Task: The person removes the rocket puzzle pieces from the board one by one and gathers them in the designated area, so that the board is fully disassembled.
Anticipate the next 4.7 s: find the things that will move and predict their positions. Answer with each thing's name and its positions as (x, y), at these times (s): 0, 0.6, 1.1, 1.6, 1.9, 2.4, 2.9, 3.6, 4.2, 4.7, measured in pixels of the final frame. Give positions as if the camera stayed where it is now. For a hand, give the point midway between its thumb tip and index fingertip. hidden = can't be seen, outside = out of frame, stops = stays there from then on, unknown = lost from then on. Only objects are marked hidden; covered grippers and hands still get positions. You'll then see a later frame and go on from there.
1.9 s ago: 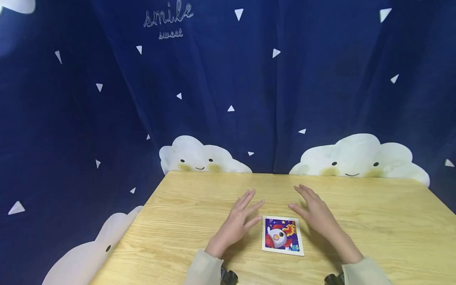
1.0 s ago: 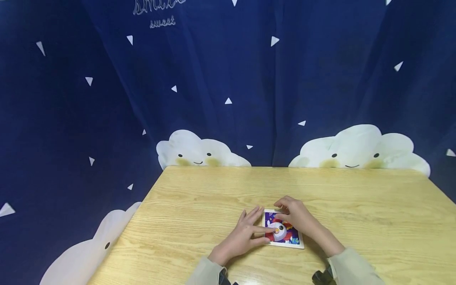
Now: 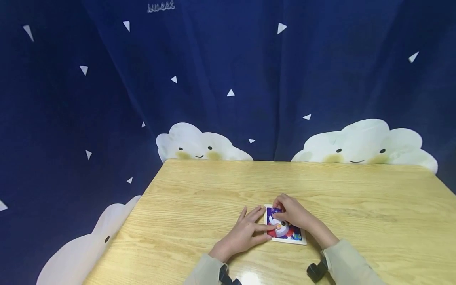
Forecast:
purple corner puzzle piece: (271, 211) (272, 212) (272, 211) (272, 211) (272, 211) (272, 211) (272, 210) (275, 210) (280, 210) (287, 210)
right hand: (275, 212) (275, 212) (275, 211) (275, 210) (276, 210) (276, 213) (276, 207) (279, 206) (284, 206) (290, 205)

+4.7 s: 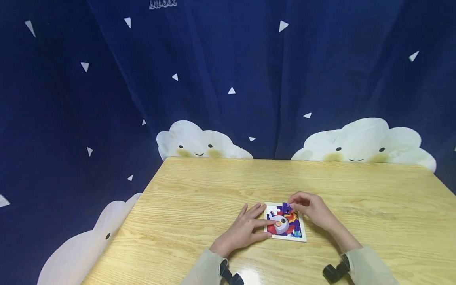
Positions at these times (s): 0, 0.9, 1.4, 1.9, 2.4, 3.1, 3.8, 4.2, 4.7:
purple corner puzzle piece: (287, 208) (305, 209) (316, 210) (321, 210) stops
right hand: (291, 203) (309, 206) (319, 207) stops

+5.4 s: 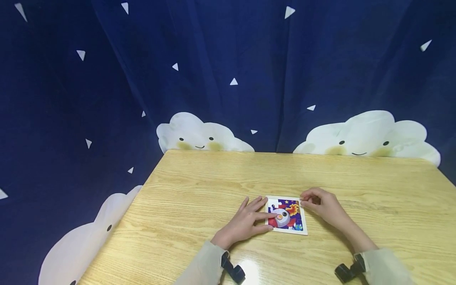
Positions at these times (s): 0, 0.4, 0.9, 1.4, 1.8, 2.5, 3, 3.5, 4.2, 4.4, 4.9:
purple and red puzzle piece: (284, 204) (284, 204) (284, 204) (284, 204) (283, 203) (283, 202) (284, 203) (285, 202) (291, 202) (294, 202) (305, 203)
right hand: (303, 201) (292, 201) (286, 202) (285, 203) (286, 203) (286, 202) (287, 201) (288, 200) (293, 198) (297, 199) (307, 200)

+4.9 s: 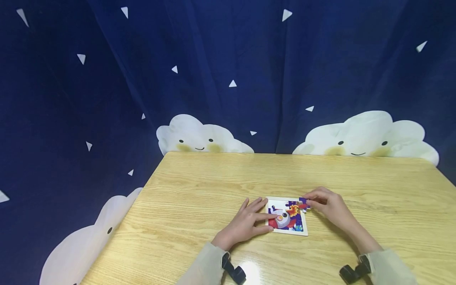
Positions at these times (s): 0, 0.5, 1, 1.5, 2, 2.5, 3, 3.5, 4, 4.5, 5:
purple and red puzzle piece: (304, 203) (316, 204) (327, 205) (336, 205) (341, 206) stops
right hand: (306, 200) (317, 200) (329, 201) (339, 202) (345, 202) (345, 202) (344, 202) (342, 202) (342, 199) (327, 200) (309, 203)

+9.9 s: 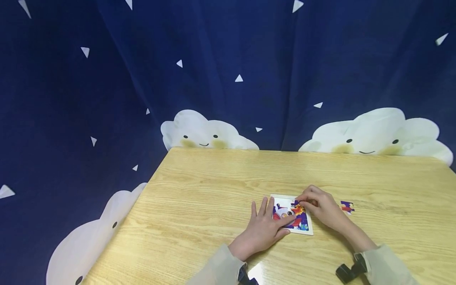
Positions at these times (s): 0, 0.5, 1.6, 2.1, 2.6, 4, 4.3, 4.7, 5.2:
purple and yellow flame puzzle piece: (299, 203) (299, 199) (308, 202) (320, 202) (338, 204) (365, 207) stops
right hand: (300, 201) (302, 197) (311, 197) (323, 198) (339, 199) (369, 202) (369, 203) (368, 203) (364, 202)

